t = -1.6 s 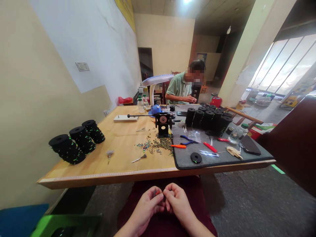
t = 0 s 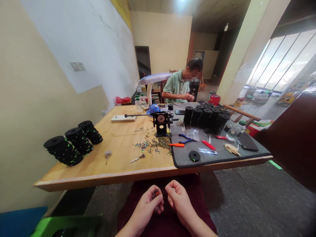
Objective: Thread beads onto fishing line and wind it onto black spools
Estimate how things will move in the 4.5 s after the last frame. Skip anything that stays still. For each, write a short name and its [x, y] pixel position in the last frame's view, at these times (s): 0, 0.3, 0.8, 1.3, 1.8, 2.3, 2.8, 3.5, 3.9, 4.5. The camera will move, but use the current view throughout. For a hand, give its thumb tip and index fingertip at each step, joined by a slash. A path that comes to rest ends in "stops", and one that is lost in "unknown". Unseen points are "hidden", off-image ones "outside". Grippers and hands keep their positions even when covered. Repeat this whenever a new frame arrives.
wire threader bundle with white stem: [138, 158] [138, 158] [138, 158] [138, 158] [138, 158] [138, 158] [138, 158] [142, 157] [158, 195] [161, 199]
left hand: [165, 194]/[162, 197] [163, 198]/[160, 199] [164, 194]/[162, 197] [152, 182]/[152, 183] [161, 189]/[159, 194] [160, 189]/[158, 197] [132, 161]/[131, 161] [142, 158]/[143, 159] [161, 189]/[157, 192] [166, 193]/[160, 198]
right hand: [166, 183]/[169, 191] [165, 184]/[169, 191] [161, 190]/[164, 195] [165, 199]/[167, 200] [162, 192]/[166, 198] [159, 190]/[159, 190] [163, 186]/[168, 191] [168, 183]/[170, 188] [164, 185]/[166, 191] [161, 188]/[165, 193]

